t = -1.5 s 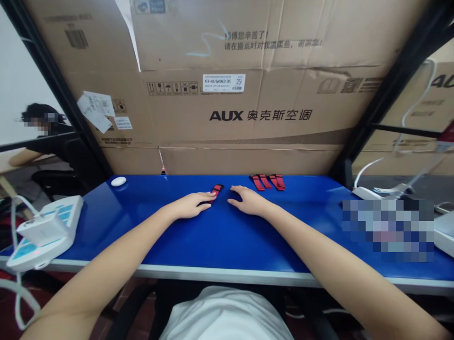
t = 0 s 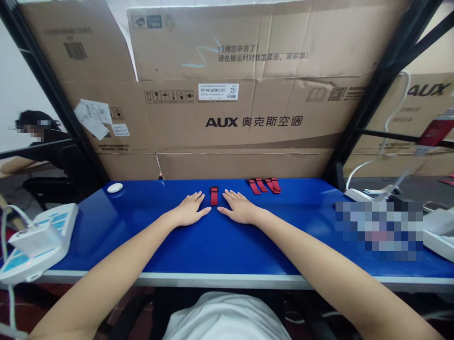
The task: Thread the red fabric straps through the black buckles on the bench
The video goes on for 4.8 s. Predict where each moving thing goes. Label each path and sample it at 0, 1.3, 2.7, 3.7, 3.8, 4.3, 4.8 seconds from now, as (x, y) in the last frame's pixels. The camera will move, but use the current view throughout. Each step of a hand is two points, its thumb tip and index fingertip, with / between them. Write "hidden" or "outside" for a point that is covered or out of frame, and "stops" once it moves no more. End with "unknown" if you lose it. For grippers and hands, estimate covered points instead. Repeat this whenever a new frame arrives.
red fabric strap: (214, 197) (214, 197) (221, 206) (229, 185) (240, 178) (215, 214) (188, 201)
black plastic buckle: (214, 189) (214, 189) (213, 208) (221, 201) (219, 202) (212, 204) hidden
left hand: (211, 208)/(205, 195) (212, 208)/(209, 193) (223, 213)/(224, 206) (225, 206)/(226, 208) (223, 206)/(221, 212) (222, 202)/(220, 209) (188, 194)/(185, 191)

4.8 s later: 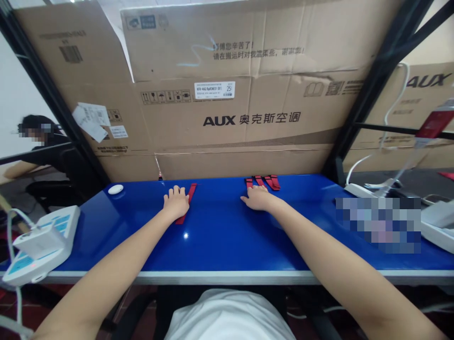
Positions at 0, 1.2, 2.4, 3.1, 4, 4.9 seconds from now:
red fabric strap: (250, 184) (219, 208) (222, 187) (216, 208) (197, 197) (201, 190)
red fabric strap: (260, 182) (260, 182) (260, 182) (260, 182) (238, 193) (219, 206)
black plastic buckle: (248, 179) (213, 209) (222, 202) hidden hidden (185, 203)
black plastic buckle: (258, 178) (258, 178) (258, 178) (258, 178) hidden (214, 207)
left hand: (188, 194)/(185, 191) (226, 216)/(223, 209) (226, 207)/(229, 207) (217, 200)/(222, 199) (190, 201)/(199, 203) (226, 213)/(224, 205)
right hand: (240, 199)/(246, 194) (224, 212)/(224, 206) (227, 195)/(228, 196) (221, 196)/(223, 194) (236, 196)/(232, 193) (223, 209)/(225, 204)

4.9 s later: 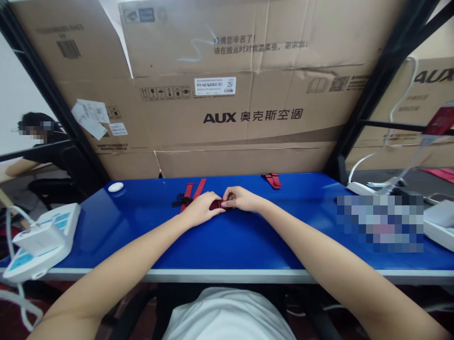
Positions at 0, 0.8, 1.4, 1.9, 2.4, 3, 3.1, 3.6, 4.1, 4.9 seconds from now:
red fabric strap: (199, 189) (199, 189) (199, 189) (199, 189) (191, 191) (187, 195) stops
red fabric strap: (219, 204) (224, 184) (237, 189) (206, 191) (195, 187) (190, 191) stops
red fabric strap: (272, 181) (272, 181) (272, 181) (272, 181) (244, 186) (225, 201) (225, 200) (221, 205) (216, 205) (242, 182)
black plastic buckle: (214, 205) (221, 197) (212, 200) (217, 199) (205, 200) (191, 201) stops
black plastic buckle: (268, 176) (268, 176) (268, 176) (268, 176) (248, 184) (224, 194) (225, 193) (215, 206) (217, 205) (220, 204)
left hand: (226, 211)/(224, 203) (224, 205)/(225, 194) (213, 200)/(211, 204) (215, 204)/(221, 199) (211, 201)/(210, 190) (225, 209)/(226, 197) (226, 209)/(227, 203) (228, 213)/(226, 205) (226, 212)/(222, 204) (225, 206)/(221, 215)
right hand: (223, 207)/(225, 202) (230, 183)/(233, 187) (238, 169)/(244, 171) (242, 188)/(246, 179) (239, 189)/(239, 183) (234, 199)/(220, 190) (233, 198)/(221, 192) (226, 212)/(227, 203) (226, 204)/(229, 205) (242, 167)/(247, 169)

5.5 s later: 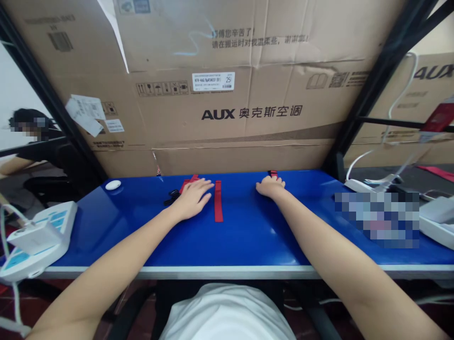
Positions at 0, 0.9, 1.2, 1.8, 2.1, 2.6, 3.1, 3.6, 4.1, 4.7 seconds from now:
red fabric strap: (219, 201) (198, 183) stops
red fabric strap: (274, 176) (226, 191) (218, 202) (221, 199) (218, 203) (222, 183) (248, 180) (248, 192) (252, 190) (252, 189)
black plastic buckle: (273, 172) (236, 191) (229, 194) (214, 201) (213, 203) (223, 196) (219, 195) (215, 194) (212, 193) (212, 194)
left hand: (210, 195)/(214, 186) (212, 200)/(213, 190) (224, 209)/(223, 202) (226, 207)/(224, 197) (225, 210)/(221, 203) (229, 205)/(228, 202) (212, 197)/(212, 200) (213, 190)/(213, 190) (219, 195)/(213, 191) (213, 192)/(210, 192)
right hand: (257, 183)/(269, 179) (239, 195)/(237, 191) (222, 204)/(224, 203) (225, 195)/(228, 198) (223, 199)/(226, 201) (228, 184)/(230, 184) (260, 164)/(262, 163) (260, 174)/(266, 179) (236, 197)/(235, 193) (237, 192)/(235, 188)

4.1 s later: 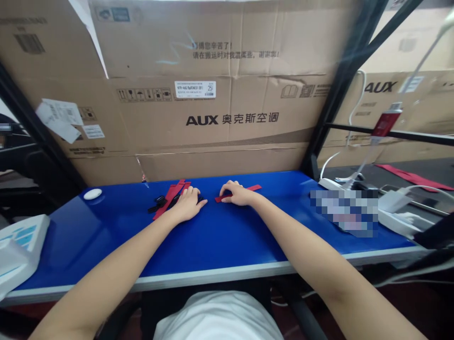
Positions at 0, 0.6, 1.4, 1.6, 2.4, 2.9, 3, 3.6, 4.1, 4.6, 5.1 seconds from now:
red fabric strap: (238, 193) (238, 192) (231, 200) (217, 195) (220, 187) (228, 202) (219, 201) (209, 193) (212, 199) (210, 194) (210, 190)
black plastic buckle: (199, 197) (199, 199) (204, 193) (208, 191) (192, 203) (199, 200) (205, 199) (202, 193) (208, 195) (207, 193) (199, 189)
left hand: (206, 200)/(201, 195) (200, 196)/(197, 197) (204, 190)/(204, 189) (206, 190)/(204, 191) (198, 204)/(195, 200) (206, 205)/(200, 199) (210, 199)/(206, 195) (209, 195)/(208, 189) (211, 198)/(210, 193) (211, 192)/(207, 189) (200, 187)/(199, 185)
right hand: (223, 200)/(221, 197) (224, 195)/(222, 192) (215, 200)/(217, 200) (212, 195)/(213, 197) (217, 184)/(219, 185) (216, 200)/(216, 202) (215, 199)/(215, 201) (212, 190)/(210, 185) (215, 195)/(217, 197) (210, 188)/(212, 190) (222, 194)/(224, 194)

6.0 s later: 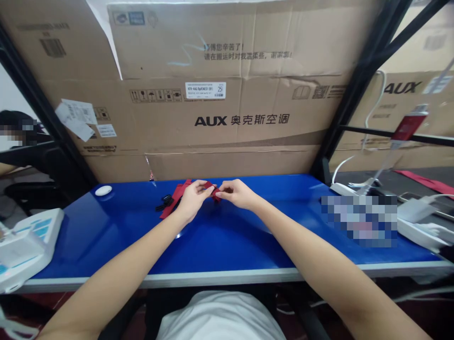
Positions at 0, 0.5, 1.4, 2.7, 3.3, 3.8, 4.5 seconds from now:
left hand: (216, 188)/(211, 185) (216, 187)/(215, 187) (216, 188)/(215, 191) (222, 210)/(226, 200) (219, 206)/(212, 195) unknown
right hand: (216, 194)/(220, 198) (216, 193)/(219, 196) (215, 194)/(221, 187) (229, 201)/(228, 192) (220, 207)/(224, 191) unknown

